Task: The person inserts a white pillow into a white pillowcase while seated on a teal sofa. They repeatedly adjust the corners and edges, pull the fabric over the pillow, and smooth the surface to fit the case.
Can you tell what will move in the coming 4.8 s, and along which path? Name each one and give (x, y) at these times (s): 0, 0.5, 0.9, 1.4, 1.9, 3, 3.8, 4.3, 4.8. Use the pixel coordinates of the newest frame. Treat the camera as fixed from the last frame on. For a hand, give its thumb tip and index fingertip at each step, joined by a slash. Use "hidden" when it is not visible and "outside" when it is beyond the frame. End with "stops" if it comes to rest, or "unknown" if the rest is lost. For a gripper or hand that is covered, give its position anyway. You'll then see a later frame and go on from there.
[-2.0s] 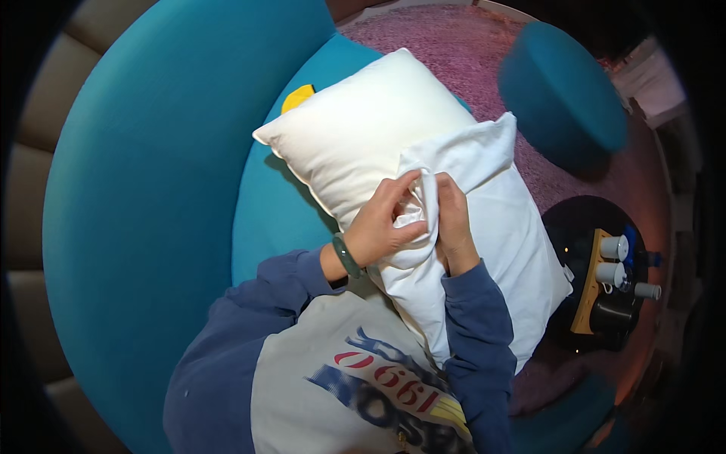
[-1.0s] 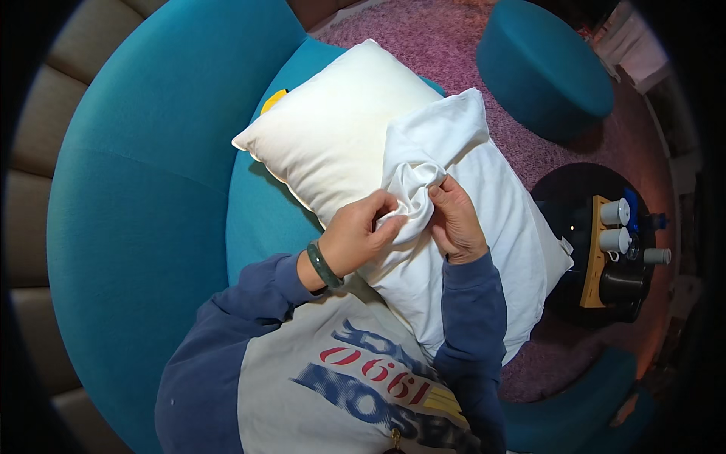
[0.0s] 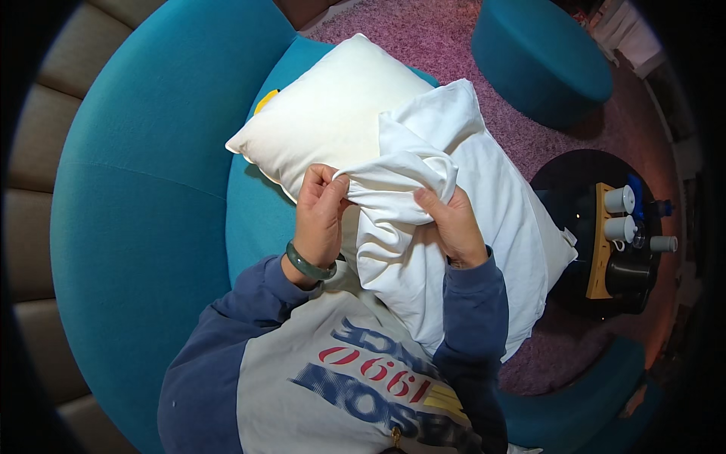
white pillowcase: (476, 207) (478, 209) (473, 211) (479, 212) (481, 212) (481, 214) (486, 214) stops
left hand: (349, 179)/(339, 180) (391, 211)/(397, 190) (375, 180)/(382, 175) (403, 206)/(405, 191) (410, 210)/(405, 196) (401, 203)/(405, 192) (394, 205)/(406, 197) (412, 214)/(414, 201) (404, 207)/(408, 198)
right hand: (417, 189)/(411, 173) (437, 176)/(421, 168) (400, 205)/(396, 183) (426, 183)/(420, 164) (432, 180)/(423, 167) (421, 188)/(422, 164) (420, 204)/(424, 198) (427, 202)/(425, 201) (430, 200)/(426, 196)

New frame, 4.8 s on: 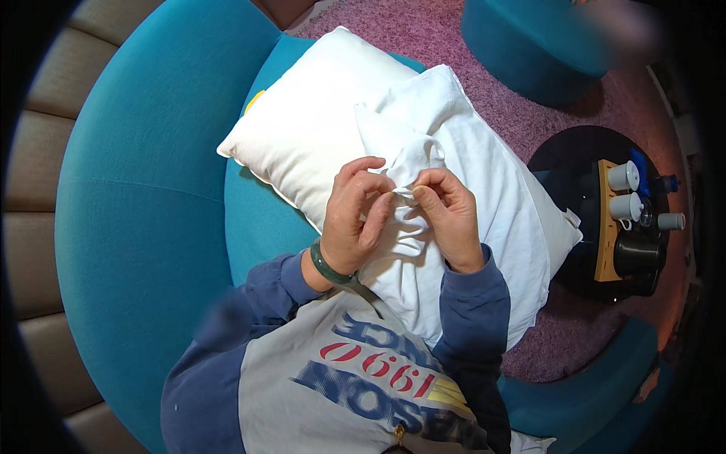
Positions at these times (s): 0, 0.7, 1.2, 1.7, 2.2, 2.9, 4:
white pillowcase: (481, 202) (469, 200) (474, 198) (475, 199) (474, 199) (414, 205) (382, 185)
left hand: (388, 198)/(390, 188) (379, 192)/(386, 187) (386, 201)/(394, 190) (390, 202)/(394, 191) (389, 193)/(388, 182) (269, 128)/(267, 124) (217, 190)/(215, 188)
right hand: (415, 188)/(412, 184) (396, 197)/(399, 193) (418, 183)/(415, 187) (415, 187)/(412, 190) (411, 187)/(409, 191) (423, 181)/(424, 176) (449, 41)/(454, 45)

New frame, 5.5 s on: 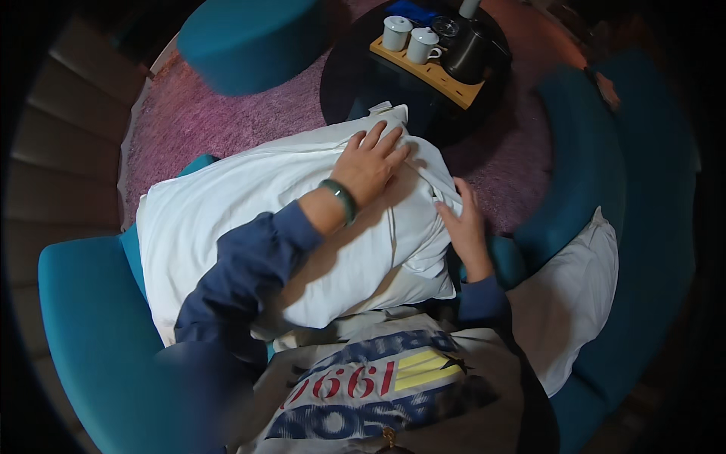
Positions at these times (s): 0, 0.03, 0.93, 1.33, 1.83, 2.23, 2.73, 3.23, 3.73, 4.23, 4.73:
white pillowcase: (295, 187) (295, 186) (279, 201) (279, 203) (280, 204) (278, 206) (276, 210) (271, 212) (269, 210) (325, 215) (331, 215)
left hand: (384, 180)/(400, 153) (393, 171)/(408, 145) (404, 156)/(401, 142) (407, 180)/(412, 164) (411, 189)/(415, 168) (396, 166)/(399, 150) (402, 174)/(402, 155) (405, 167)/(406, 147) (410, 173)/(408, 159) (372, 61)/(374, 52) (410, 40)/(407, 23)
right hand: (439, 204)/(454, 180) (433, 206)/(452, 180) (417, 183)/(425, 158) (426, 182)/(430, 165) (428, 176)/(433, 167) (422, 176)/(426, 164) (423, 172)/(426, 157) (422, 173)/(415, 159) (430, 168)/(414, 160) (448, 175)/(444, 166) (434, 202)/(428, 205)

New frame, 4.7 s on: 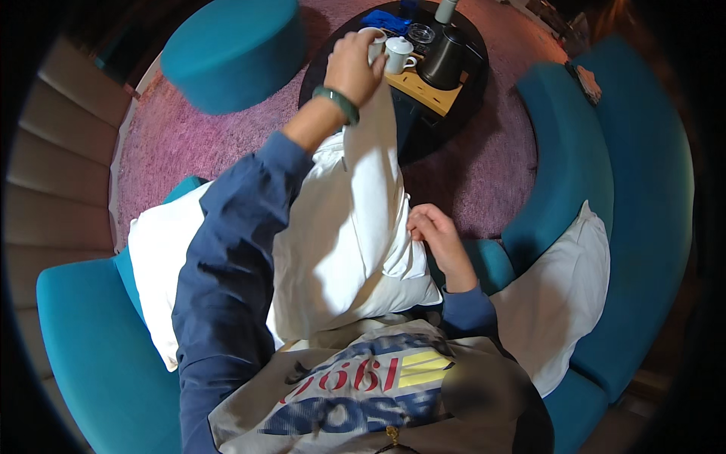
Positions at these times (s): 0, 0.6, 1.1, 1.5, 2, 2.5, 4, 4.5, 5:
white pillowcase: (312, 233) (301, 267) (303, 231) (309, 252) (284, 233) (286, 236) (284, 238) (285, 244) (354, 255)
left hand: (382, 54)/(378, 36) (373, 208)/(381, 195) (294, 146)/(300, 143) (349, 167)/(358, 153) (356, 234)/(363, 227) (372, 250)/(377, 242) (371, 208)/(374, 202) (405, 247)/(409, 236) (364, 235)/(362, 218)
right hand: (414, 214)/(408, 217) (399, 215)/(400, 220) (426, 207)/(413, 208) (395, 229)/(384, 212) (429, 220)/(409, 205) (432, 210)/(409, 199) (418, 222)/(404, 210) (429, 211)/(407, 200) (428, 218)/(407, 209)

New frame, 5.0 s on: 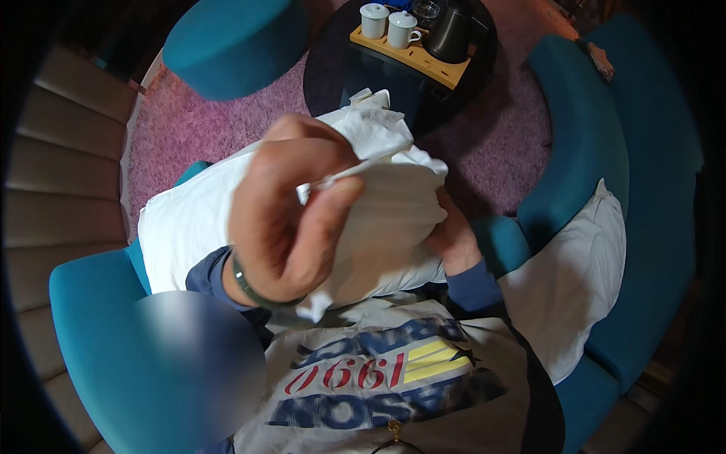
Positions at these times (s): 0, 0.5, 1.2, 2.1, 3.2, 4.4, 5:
white pillowcase: (357, 227) (308, 248) (142, 199) (43, 360) (277, 183) (224, 112) (153, 161)
left hand: (351, 189)/(349, 171) (214, 427)/(183, 371) unknown
right hand: (438, 190)/(417, 182) (449, 187)/(448, 176) outside outside (537, 153)/(524, 124) (598, 25)/outside (570, 78)/(553, 60)

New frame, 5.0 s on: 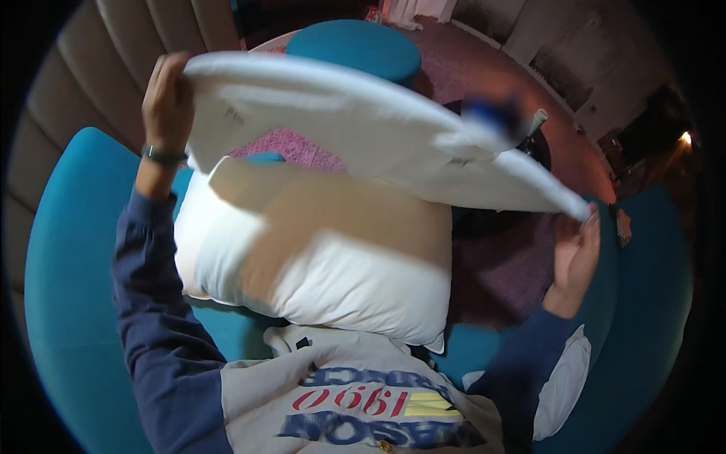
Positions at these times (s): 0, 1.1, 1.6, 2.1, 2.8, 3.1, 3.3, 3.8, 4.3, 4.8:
white pillowcase: (357, 125) (359, 239) (338, 231) (314, 220) (315, 212) (314, 214) (314, 215) (305, 210) (298, 209) (293, 211)
left hand: (175, 77)/(184, 61) (355, 285)/(366, 269) (317, 276)/(319, 247) (334, 248)/(340, 222) (310, 221)/(316, 201) (308, 219)/(317, 202) (305, 217)/(315, 202) (277, 212)/(291, 197) (270, 213)/(283, 198) (273, 217)/(285, 203)
right hand: (586, 220)/(581, 207) (436, 319)/(431, 315) (426, 331)/(429, 329) (478, 282)/(468, 282) (457, 204)/(449, 205) (437, 215)/(424, 206) (431, 227)/(419, 221) (436, 237)/(426, 233) (426, 221)/(417, 217) (377, 186)/(375, 177)

